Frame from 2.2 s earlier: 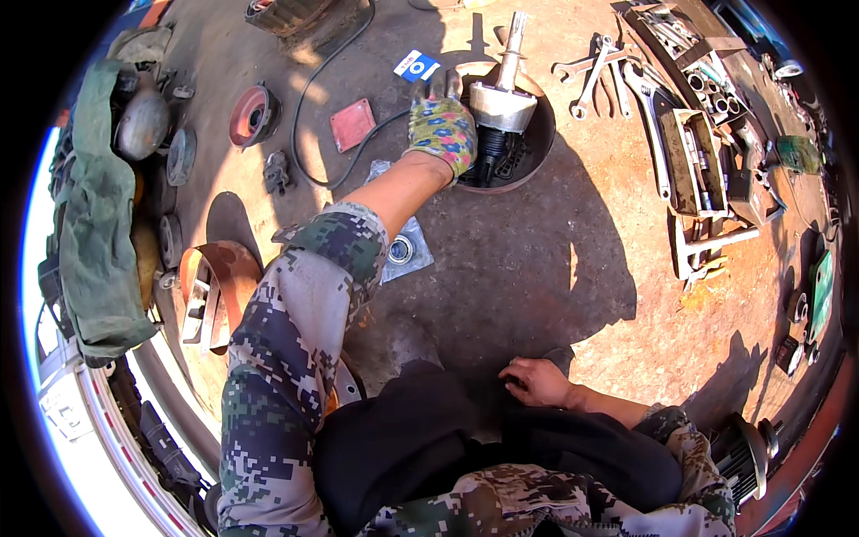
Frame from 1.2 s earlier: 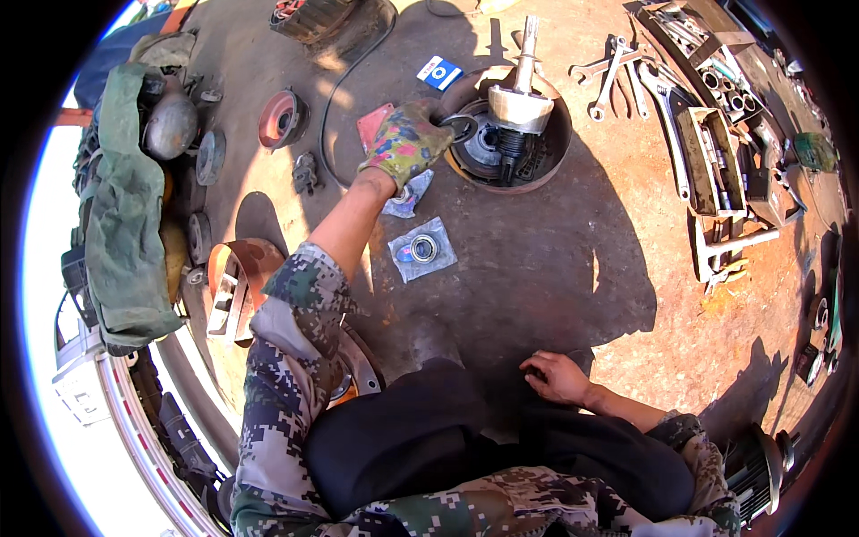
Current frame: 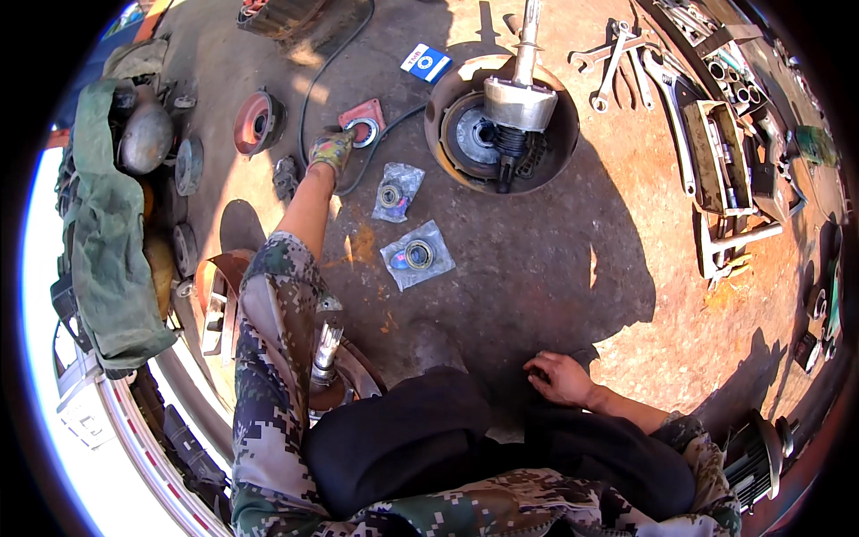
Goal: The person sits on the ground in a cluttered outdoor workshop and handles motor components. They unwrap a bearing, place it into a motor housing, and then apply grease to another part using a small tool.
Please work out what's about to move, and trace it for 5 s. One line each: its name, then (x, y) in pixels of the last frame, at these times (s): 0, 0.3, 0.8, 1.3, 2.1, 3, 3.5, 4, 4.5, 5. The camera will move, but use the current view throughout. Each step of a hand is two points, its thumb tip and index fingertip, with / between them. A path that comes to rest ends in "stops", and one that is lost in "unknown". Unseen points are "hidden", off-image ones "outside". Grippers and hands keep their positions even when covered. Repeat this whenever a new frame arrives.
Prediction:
left hand: (353, 130)/(340, 131) (333, 123)/(327, 116) (340, 145)/(340, 140) (355, 130)/(360, 128) (343, 127)/(364, 147) (381, 149)/(395, 168) (519, 304)/(518, 295) (528, 318)/(530, 309) (352, 430)/(369, 451) (333, 522)/(339, 535)
right hand: (532, 380)/(528, 369) (533, 381)/(528, 370) (533, 382)/(529, 370) (532, 383)/(527, 370) (535, 401)/(525, 387) (533, 398)/(522, 381) (533, 403)/(519, 389) (539, 410)/(525, 393) (537, 394)/(536, 374) outside/(638, 529)

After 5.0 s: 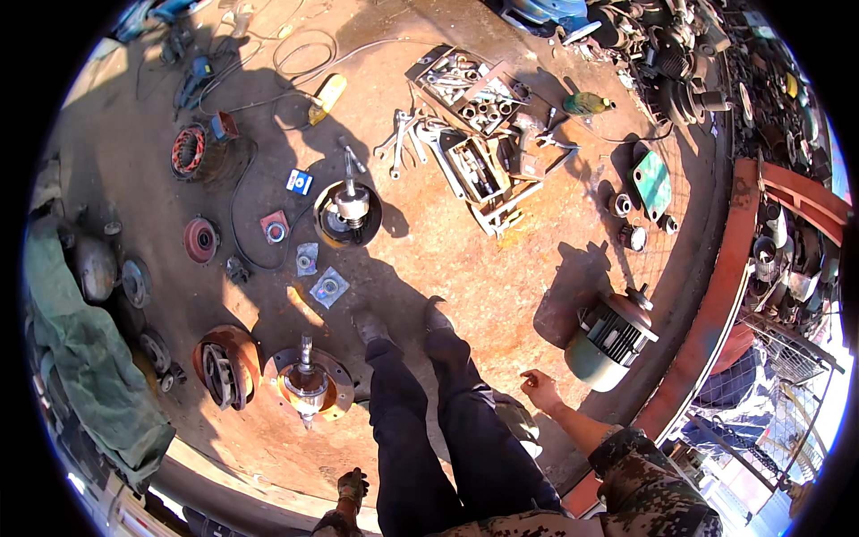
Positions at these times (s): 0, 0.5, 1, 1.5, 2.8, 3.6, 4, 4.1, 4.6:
round metal can lid: (638, 238) (638, 238) (638, 238) (638, 238) (638, 238) (610, 235) (593, 241) (594, 241) (607, 221)
thin wire tool with loop handle: hidden hidden hidden hidden (618, 246) (610, 265) (600, 267) (599, 267) (600, 274)
left hand: (356, 468)/(364, 476) (298, 414)/(302, 419) (330, 343)/(334, 351) (417, 250)/(413, 261) (619, 203)/(624, 194) (603, 238)/(617, 240) (585, 249)/(594, 248) (586, 250)/(595, 249) (598, 234)/(611, 216)
right hand: (519, 388)/(519, 378) (511, 484)/(510, 479) (567, 427)/(564, 422) (621, 378)/(620, 379) (614, 237)/(611, 236) (613, 260)/(608, 259) (602, 266)/(597, 265) (601, 269)/(596, 268) (603, 278)/(598, 276)

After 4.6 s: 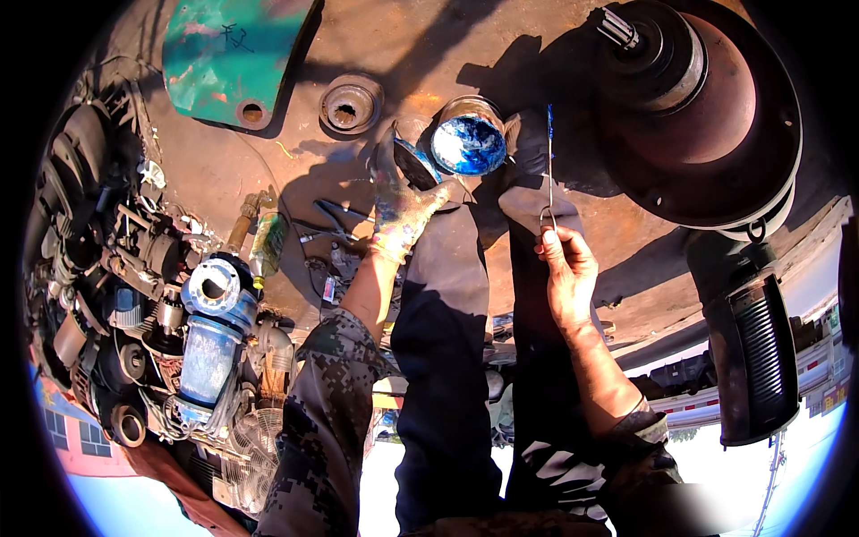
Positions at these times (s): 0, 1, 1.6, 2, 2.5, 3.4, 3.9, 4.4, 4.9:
rusty can of blue grease: (468, 134) (468, 134) (468, 134) (480, 128) (468, 182) (533, 346) (521, 344) stops
round metal can lid: (417, 162) (470, 171) (483, 134) (499, 140) (483, 182) (546, 354) (536, 335) (534, 326) (532, 328)
thin wire tool with loop handle: (550, 172) (570, 155) (572, 167) (560, 152) (496, 120) (464, 282) (463, 317) (439, 284) (417, 252)
left hand: (455, 187)/(398, 127) (510, 179)/(433, 142) (504, 143)/(480, 100) (487, 134)/(453, 123) (462, 195)/(435, 176) (540, 370)/(548, 332) (536, 358)/(540, 326) (537, 348)/(543, 317) (533, 349)/(542, 317)
right hand: (547, 235)/(544, 230) (586, 213)/(581, 208) (574, 226)/(570, 221) (568, 216)/(563, 210) (538, 185)/(532, 175) (465, 276)/(463, 270) (459, 317)/(458, 309) (426, 287)/(428, 283) (424, 256)/(412, 242)

